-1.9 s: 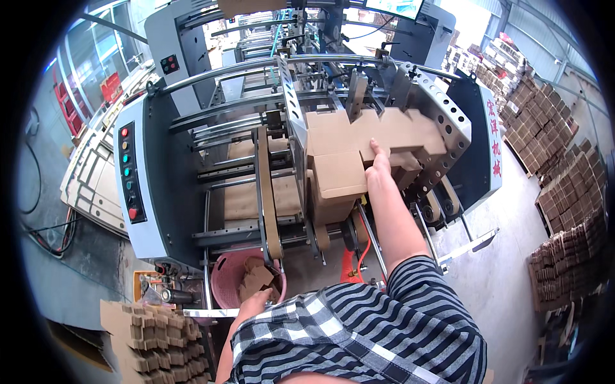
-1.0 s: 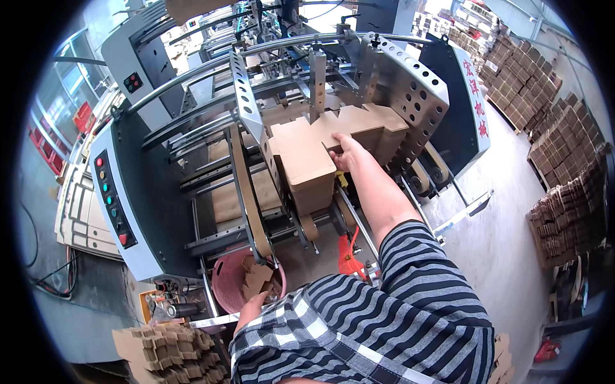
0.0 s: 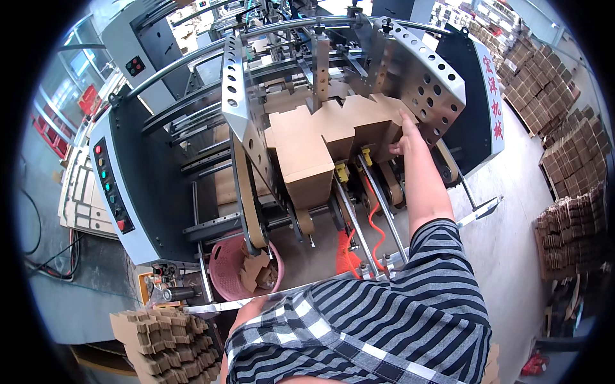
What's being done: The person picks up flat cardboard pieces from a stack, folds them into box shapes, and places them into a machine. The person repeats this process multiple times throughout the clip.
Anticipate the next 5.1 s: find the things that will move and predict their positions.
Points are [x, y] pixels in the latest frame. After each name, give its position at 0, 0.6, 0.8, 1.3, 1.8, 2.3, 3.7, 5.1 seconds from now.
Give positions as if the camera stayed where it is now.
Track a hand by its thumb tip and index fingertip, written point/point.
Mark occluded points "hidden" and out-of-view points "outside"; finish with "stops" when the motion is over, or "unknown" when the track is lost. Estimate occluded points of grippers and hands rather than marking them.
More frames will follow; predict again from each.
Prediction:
left hand: [270, 308]/[269, 296] [278, 307]/[281, 295] [282, 308]/[284, 296] [296, 355]/[296, 338] [314, 376]/[316, 364] outside outside unknown
right hand: [399, 109]/[402, 126] [407, 136]/[407, 150] [439, 178]/[433, 185] [413, 356]/[411, 360] [392, 382]/[395, 377] outside unknown

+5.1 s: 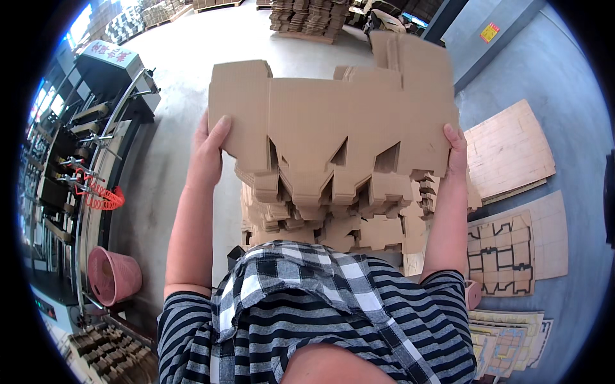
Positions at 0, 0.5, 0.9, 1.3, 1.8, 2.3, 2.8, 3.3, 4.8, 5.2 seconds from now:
bundle of flat brown cardboard blanks: [332, 125] [341, 137] [340, 146] [345, 150] [346, 139] [345, 138] [346, 131] [348, 137] [358, 136] [354, 137]
left hand: [225, 119]/[227, 104] [248, 157]/[212, 101] [256, 166]/[214, 109] [259, 176]/[223, 114] [255, 156]/[237, 106] [259, 150]/[225, 84] [262, 141]/[234, 82] [260, 142]/[233, 79] [350, 157]/[345, 107] [349, 156]/[342, 105]
right hand: [447, 125]/[441, 113] [431, 164]/[440, 137] [430, 170]/[437, 148] [427, 174]/[433, 153] [425, 170]/[434, 148] [426, 169]/[435, 149] [426, 168]/[435, 149] [428, 171]/[434, 147] [433, 129]/[430, 126] [394, 97]/[403, 78]

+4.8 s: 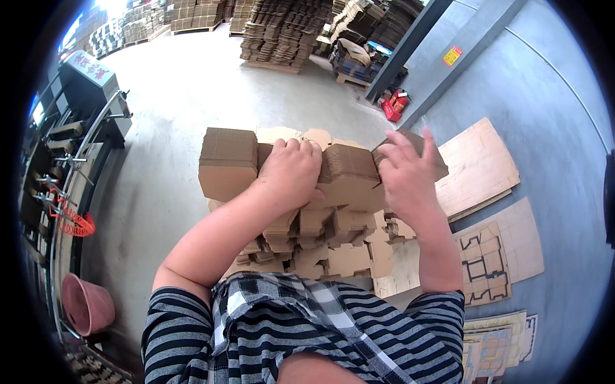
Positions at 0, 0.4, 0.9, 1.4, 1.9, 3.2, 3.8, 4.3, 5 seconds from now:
left hand: [315, 195]/[311, 148] [314, 194]/[308, 146] [314, 195]/[309, 145] [320, 189]/[313, 138] [322, 198]/[315, 147] [392, 183]/[372, 143] [314, 185]/[306, 127] [315, 191]/[307, 145] [313, 169]/[308, 152]
right hand: [392, 166]/[389, 164] [357, 138]/[366, 120] [328, 190]/[334, 132] [400, 181]/[424, 132] [403, 187]/[421, 158] [386, 188]/[397, 161] [390, 188]/[400, 162] [411, 182]/[427, 158] [331, 183]/[336, 133]

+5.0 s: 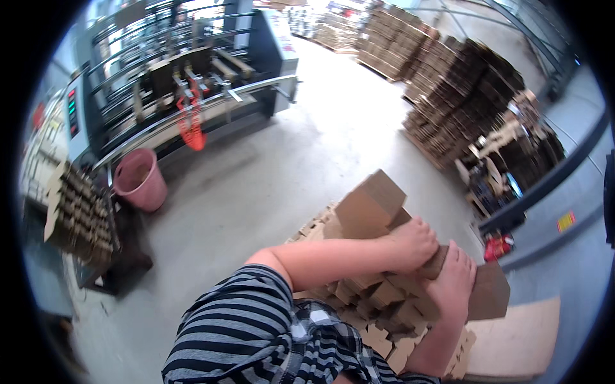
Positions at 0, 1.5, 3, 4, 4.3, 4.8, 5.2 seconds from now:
bundle of flat brown cardboard blanks: [423, 254] [189, 29] [168, 28] [174, 54] stops
left hand: [418, 256]/[424, 242] [140, 181]/[139, 163] [137, 138]/[137, 133] [135, 133]/[136, 132] stops
right hand: [423, 276]/[453, 241] [242, 31]/[243, 28] [187, 21]/[191, 23] [189, 52]/[197, 67] [186, 51]/[190, 58] [196, 50]/[201, 59] [194, 49]/[200, 59]

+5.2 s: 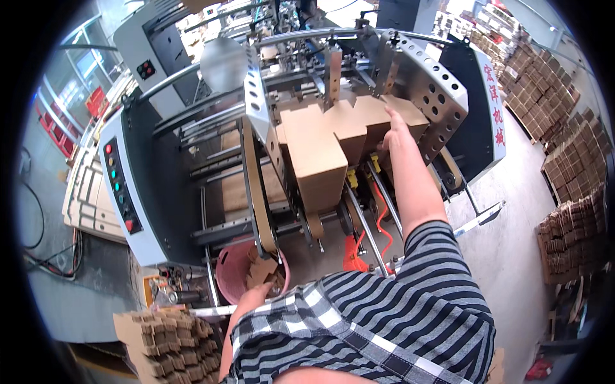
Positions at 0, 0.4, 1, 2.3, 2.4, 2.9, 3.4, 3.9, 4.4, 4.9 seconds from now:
left hand: [272, 295]/[273, 282] [278, 299]/[278, 286] [281, 300]/[280, 288] [301, 336]/[307, 322] [303, 351]/[310, 337] [325, 380]/[332, 372] outside outside outside outside
right hand: [387, 103]/[389, 121] [392, 110]/[394, 127] [373, 107]/[368, 115] [484, 286]/[479, 282] [468, 324]/[464, 324] outside outside outside outside unknown

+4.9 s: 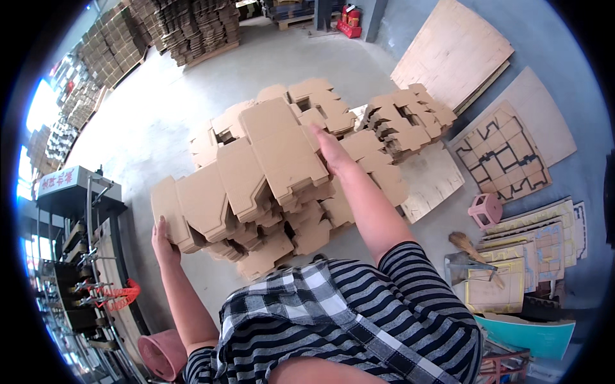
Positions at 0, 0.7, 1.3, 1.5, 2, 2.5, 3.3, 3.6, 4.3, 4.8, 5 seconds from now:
bundle of flat brown cardboard blanks: [242, 178] [245, 178] [240, 181] [233, 183] [228, 184] [222, 189] [220, 187] [225, 182] [221, 183] [214, 172] [214, 171]
left hand: [162, 217]/[165, 211] [163, 217]/[171, 211] [166, 229]/[178, 218] [178, 228]/[186, 217] [175, 233]/[188, 220] [177, 232]/[193, 219] [164, 220]/[178, 213] [168, 221]/[173, 211] [171, 225]/[163, 211] [173, 235]/[142, 215] [177, 233]/[140, 214]
right hand: [315, 125]/[311, 128] [320, 120]/[307, 130] [340, 130]/[326, 139] [333, 134]/[323, 137] [330, 124]/[322, 128] [336, 122]/[319, 127] [305, 121]/[308, 128] [306, 117]/[305, 119] [307, 116]/[305, 109] [320, 121]/[316, 100] [320, 121]/[315, 98]

